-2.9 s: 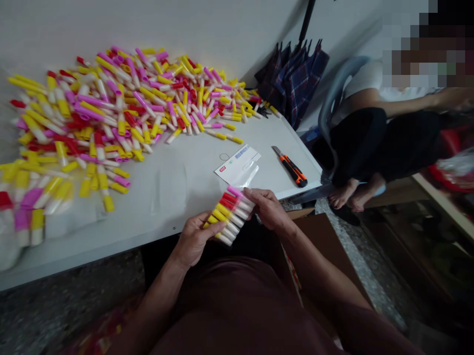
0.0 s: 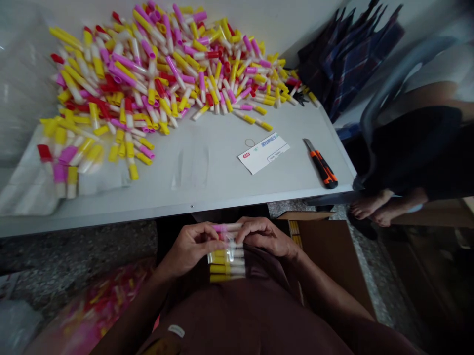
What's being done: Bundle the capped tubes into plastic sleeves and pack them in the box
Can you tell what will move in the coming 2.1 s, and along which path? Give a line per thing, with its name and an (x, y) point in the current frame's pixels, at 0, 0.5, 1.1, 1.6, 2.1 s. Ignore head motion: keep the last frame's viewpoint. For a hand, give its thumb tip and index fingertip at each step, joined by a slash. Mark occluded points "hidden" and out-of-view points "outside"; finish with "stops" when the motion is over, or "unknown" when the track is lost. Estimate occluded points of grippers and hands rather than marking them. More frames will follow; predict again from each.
clear sleeve filled with capped tubes: (227, 253) (227, 252) (227, 235) (237, 211) (254, 205)
left hand: (220, 241)/(218, 243) (224, 251)/(216, 214) (213, 241)/(227, 231) (212, 209)/(212, 191) (242, 218)/(233, 206)
right hand: (246, 241)/(238, 245) (236, 244)/(234, 236) (271, 209)/(243, 214) (250, 223)/(244, 207) (271, 220)/(266, 207)

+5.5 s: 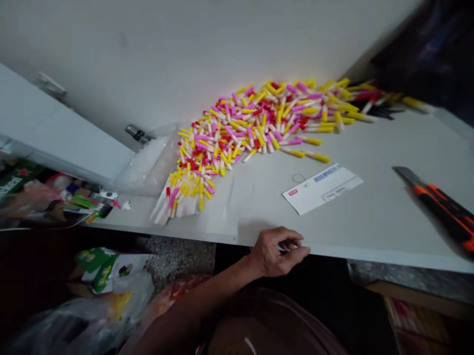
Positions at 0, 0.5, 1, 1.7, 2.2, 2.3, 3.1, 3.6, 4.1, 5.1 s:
clear plastic sleeve: (241, 192) (241, 192) (241, 192) (240, 193) (246, 202) (246, 202) (254, 196) (236, 201) (242, 206) (244, 208)
white printed card: (323, 188) (323, 188) (323, 188) (323, 188) (323, 188) (323, 188) (323, 188) (316, 191) (330, 199) (293, 197)
left hand: (307, 251)/(302, 243) (194, 203)/(186, 200) (171, 199)/(177, 204) (243, 197)/(233, 186) (227, 217)/(237, 211) (231, 212)/(236, 205) (251, 197)/(255, 200) (253, 211)/(256, 210) (254, 209)/(255, 212) (255, 211)/(257, 214)

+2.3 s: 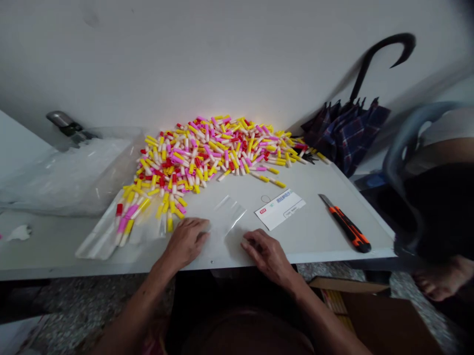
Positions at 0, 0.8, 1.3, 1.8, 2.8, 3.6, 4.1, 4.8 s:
clear plastic sleeve: (224, 221) (232, 214) (214, 220) (222, 225) (225, 227) (229, 231) (231, 231) (224, 231)
white printed card: (280, 209) (280, 209) (277, 210) (292, 216) (268, 215) (254, 229) stops
left hand: (209, 232)/(213, 224) (229, 215)/(231, 218) (231, 230)/(234, 228) (234, 227)/(235, 230) (236, 230)/(237, 232) (237, 229)/(239, 232) stops
right hand: (246, 242)/(243, 239) (231, 241)/(227, 236) (285, 208)/(303, 197) (316, 215)/(315, 216) (290, 201)/(287, 201) (273, 226)/(273, 225) (268, 229)/(271, 227) (280, 187)/(280, 189)

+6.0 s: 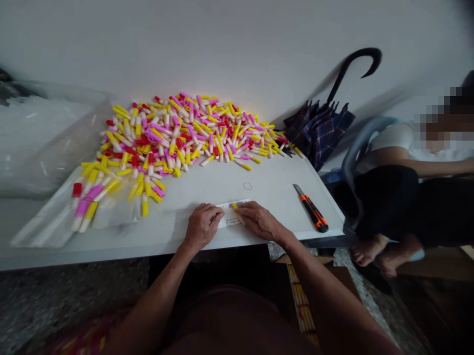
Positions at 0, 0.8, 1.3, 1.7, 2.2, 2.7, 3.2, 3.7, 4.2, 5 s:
white tube with yellow cap: (238, 207) (228, 210) (223, 213) hidden hidden hidden hidden hidden hidden hidden
white tube with yellow cap: (243, 165) (243, 165) (243, 165) (243, 165) (243, 165) (243, 165) (245, 165) (267, 184) (263, 193) (225, 213)
right hand: (242, 217)/(232, 212) (236, 216)/(234, 210) (232, 220)/(223, 217) (236, 224)/(231, 217) (228, 219)/(229, 200) (222, 225)/(219, 200) (248, 168)/(250, 166) (273, 177)/(271, 178) (265, 197)/(268, 197) (232, 215)/(229, 216)

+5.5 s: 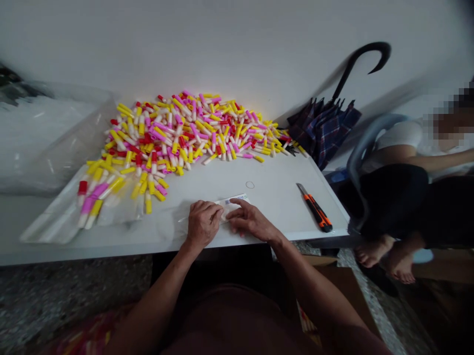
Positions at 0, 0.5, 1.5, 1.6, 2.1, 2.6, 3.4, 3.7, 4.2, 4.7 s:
clear plastic sleeve: (203, 214) (202, 212) (194, 212) (193, 212) (194, 214) (196, 214) (198, 216) stops
white tube with yellow cap: (256, 157) (256, 157) (279, 186) (276, 188) (273, 190) (229, 209) hidden hidden hidden hidden
right hand: (232, 223)/(229, 203) (234, 217)/(227, 200) (277, 177)/(274, 176) (276, 180)/(274, 176) (276, 197)/(276, 200) (239, 214)/(240, 217) (230, 223)/(227, 204) (229, 229)/(224, 204) stops

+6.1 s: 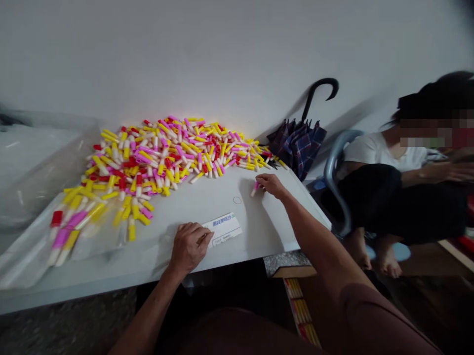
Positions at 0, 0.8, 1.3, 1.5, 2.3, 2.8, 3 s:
white tube with pink cap: (255, 188) (244, 213) (216, 235) (213, 237) hidden hidden hidden
right hand: (256, 180)/(255, 181) (256, 216)/(258, 220) (224, 238)/(221, 242) (222, 238)/(220, 236) (220, 250)/(215, 224) (220, 254)/(212, 227) (221, 252)/(213, 227)

